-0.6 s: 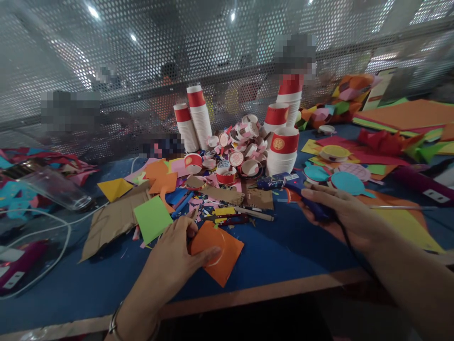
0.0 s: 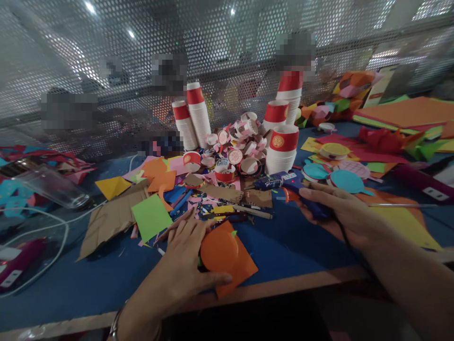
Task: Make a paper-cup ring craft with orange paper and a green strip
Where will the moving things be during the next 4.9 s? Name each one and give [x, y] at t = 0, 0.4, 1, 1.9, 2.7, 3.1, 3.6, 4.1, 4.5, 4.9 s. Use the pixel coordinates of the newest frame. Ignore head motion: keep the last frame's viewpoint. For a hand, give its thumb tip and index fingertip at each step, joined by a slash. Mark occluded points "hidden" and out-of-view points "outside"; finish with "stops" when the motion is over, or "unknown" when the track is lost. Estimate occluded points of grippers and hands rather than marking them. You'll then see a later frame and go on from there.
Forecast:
orange paper craft with round top and green tabs: [224, 256] [226, 257] [225, 255] [220, 259] [225, 259] [225, 260] [212, 257] stops
blue hot glue gun: [299, 191] [302, 192] [299, 195] [293, 198] [292, 198] [292, 198] [290, 198] [291, 199] [291, 200] [294, 202]
left hand: [229, 275]/[215, 223] [229, 272]/[214, 215] [227, 299]/[233, 279] [196, 294]/[213, 291] [207, 295]/[214, 301] [206, 286]/[211, 300] [186, 273]/[184, 273] [205, 283]/[191, 270] [210, 277]/[196, 272] [198, 275]/[189, 268]
right hand: [297, 192]/[300, 193] [300, 193]/[303, 193] [297, 195]/[299, 192] [289, 198]/[293, 195] unknown

